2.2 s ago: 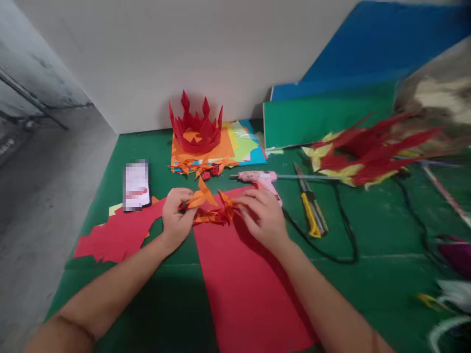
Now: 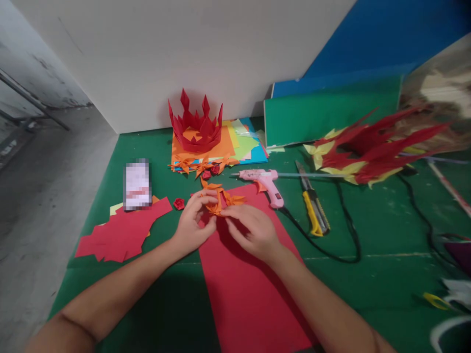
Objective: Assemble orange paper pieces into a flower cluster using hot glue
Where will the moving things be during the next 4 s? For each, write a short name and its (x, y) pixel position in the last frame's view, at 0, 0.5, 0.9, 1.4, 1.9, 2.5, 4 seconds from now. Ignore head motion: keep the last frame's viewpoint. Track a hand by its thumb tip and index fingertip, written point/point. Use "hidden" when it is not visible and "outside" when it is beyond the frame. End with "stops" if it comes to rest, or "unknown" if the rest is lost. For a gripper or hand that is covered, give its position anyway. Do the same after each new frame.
pink hot glue gun: (263, 179) (263, 179) (263, 179) (263, 179) (272, 179) (257, 190) (264, 173)
left hand: (213, 215)/(218, 204) (227, 228)/(220, 216) (225, 221)/(216, 210) (224, 222)/(216, 208) (218, 213)/(211, 200) (218, 215)/(213, 201) (219, 219)/(216, 205)
right hand: (230, 219)/(221, 216) (228, 220)/(227, 221) (265, 186)/(272, 180) (271, 191)/(271, 182) (258, 196)/(271, 189) (254, 198)/(272, 202) (266, 186)/(275, 177)

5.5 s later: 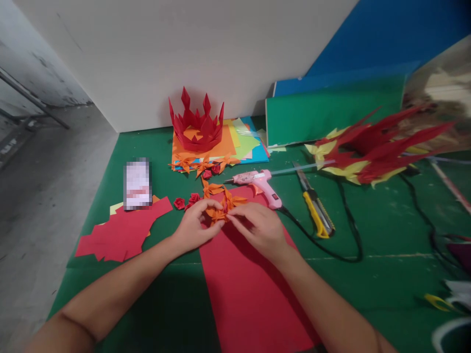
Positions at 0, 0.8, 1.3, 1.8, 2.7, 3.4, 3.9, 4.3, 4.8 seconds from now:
orange paper flower cluster: (223, 208) (224, 209) (224, 208) (226, 208) (227, 208) (229, 210) (230, 205) (227, 200) (233, 202)
left hand: (223, 221)/(222, 209) (219, 222)/(221, 216) (220, 220)/(223, 212) (222, 221)/(225, 214) (226, 221)/(222, 214) (219, 216)/(219, 205) (194, 186)/(195, 179) (190, 161)/(185, 157) (182, 172)/(184, 167)
right hand: (232, 216)/(229, 217) (229, 216)/(223, 213) (230, 215)/(226, 216) (229, 217)/(226, 218) (231, 217)/(230, 217) (236, 211)/(235, 213) (238, 207)/(239, 210) (241, 202)/(236, 200) (264, 189)/(269, 179)

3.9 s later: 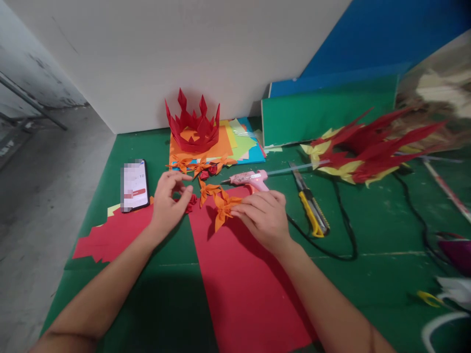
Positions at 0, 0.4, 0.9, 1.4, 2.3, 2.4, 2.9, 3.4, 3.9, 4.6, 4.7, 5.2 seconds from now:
orange paper leaf piece: (180, 164) (181, 161) (179, 171) (176, 166) (210, 197) (212, 198) (210, 202) (212, 202) (213, 202) stops
left hand: (189, 187)/(190, 181) (186, 163)/(181, 158) (178, 173)/(180, 168) (179, 167)/(176, 156) (208, 203)/(209, 192) (209, 205)/(211, 193) (210, 205)/(212, 195) (209, 204)/(211, 197) (210, 205)/(212, 198) (211, 207)/(212, 200) stops
right hand: (232, 208)/(234, 211) (236, 202)/(231, 200) (258, 190)/(263, 180) (260, 189)/(261, 181) (246, 195)/(261, 185) (248, 194)/(262, 187) (249, 195)/(262, 198) (256, 193)/(265, 200) (257, 191)/(268, 200) (264, 183)/(261, 177) (264, 184)/(261, 179) (268, 186)/(268, 180)

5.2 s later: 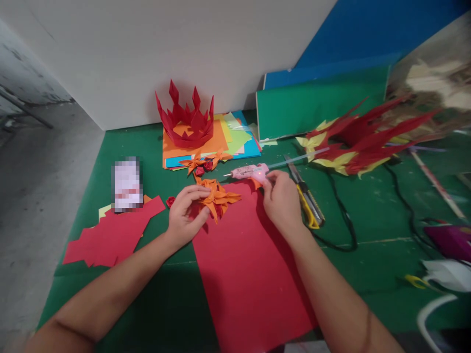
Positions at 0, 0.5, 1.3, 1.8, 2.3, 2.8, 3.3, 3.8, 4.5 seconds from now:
left hand: (208, 206)/(210, 195) (215, 211)/(218, 201) (221, 217)/(223, 208) (222, 218)/(222, 205) (219, 217)/(218, 206) (220, 215)/(215, 204) (225, 220)/(222, 209) (221, 218)/(216, 208) (214, 210)/(212, 193)
right hand: (265, 180)/(265, 175) (220, 232)/(226, 194) (227, 212)/(226, 207) (226, 210)/(226, 211) (226, 211)/(224, 209) (227, 209)/(225, 210) (229, 206)/(230, 209) (229, 208)/(229, 209) (233, 203)/(234, 206)

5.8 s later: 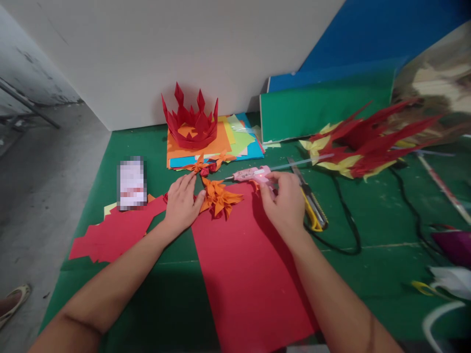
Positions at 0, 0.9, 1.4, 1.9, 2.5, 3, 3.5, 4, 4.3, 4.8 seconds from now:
pink hot glue gun: (257, 176) (259, 178) (259, 178) (256, 177) (259, 176) (265, 173) (259, 178) (264, 175) (267, 175) (277, 172)
orange paper flower cluster: (220, 199) (230, 205) (230, 203) (226, 201) stops
orange paper leaf piece: (198, 166) (223, 209) (224, 204) (218, 199) (213, 192) stops
left hand: (203, 190)/(199, 175) (221, 213)/(225, 204) (221, 216)/(230, 213) (212, 207)/(217, 207) (212, 202)/(206, 188) (208, 198)/(206, 187) (212, 201)/(210, 191) stops
right hand: (264, 183)/(264, 178) (232, 211)/(229, 204) (231, 211)/(229, 205) (255, 184)/(266, 175) (257, 189)/(264, 189) (254, 187)/(272, 174) (252, 190)/(263, 184) (259, 189)/(266, 178) (262, 188)/(270, 176) (260, 188)/(278, 179)

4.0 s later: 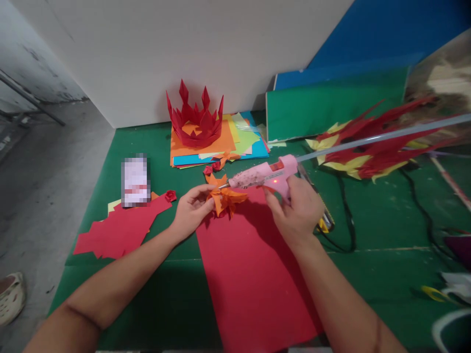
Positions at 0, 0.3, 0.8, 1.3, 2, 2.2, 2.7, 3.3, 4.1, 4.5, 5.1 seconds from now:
pink hot glue gun: (270, 174) (273, 173) (284, 171) (265, 172) (264, 176) stops
orange paper leaf piece: (218, 191) (217, 191) (217, 191) (217, 191) (219, 203) hidden hidden hidden hidden hidden hidden
left hand: (215, 199)/(213, 189) (216, 200)/(213, 189) (214, 200)/(212, 188) (212, 199)/(210, 188) (220, 206)/(223, 200) (224, 208)/(223, 200) (223, 208)/(223, 204) (226, 212)/(227, 205) (216, 210)/(222, 191) (228, 226)/(237, 207) (225, 208)/(223, 202)
right hand: (265, 188)/(272, 177) (267, 187)/(276, 175) (265, 187)/(284, 178) (269, 179)/(272, 179) (226, 214)/(231, 214) (233, 210)/(231, 209) (231, 211)/(222, 196) (233, 209)/(230, 203) (234, 208)/(231, 207) (236, 207)/(232, 204) (233, 206)/(232, 203)

